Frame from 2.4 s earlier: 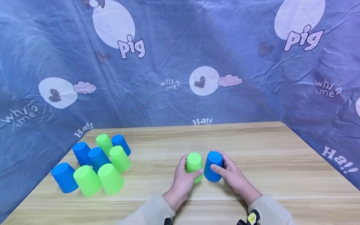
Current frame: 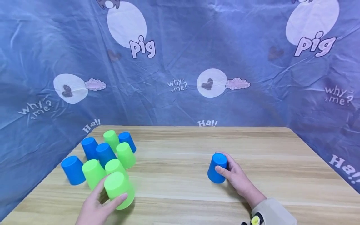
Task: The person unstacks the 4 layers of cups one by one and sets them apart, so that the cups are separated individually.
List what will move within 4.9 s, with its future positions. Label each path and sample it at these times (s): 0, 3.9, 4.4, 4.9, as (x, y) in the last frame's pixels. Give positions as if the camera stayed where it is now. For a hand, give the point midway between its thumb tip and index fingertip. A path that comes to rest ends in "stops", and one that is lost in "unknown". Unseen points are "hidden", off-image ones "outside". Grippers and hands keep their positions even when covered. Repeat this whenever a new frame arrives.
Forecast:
green plastic cup: (119, 190) hidden (70, 191) (70, 191)
blue plastic cup: (218, 168) (151, 161) (139, 163) (138, 163)
right hand: (220, 161) (149, 156) (137, 157) (134, 157)

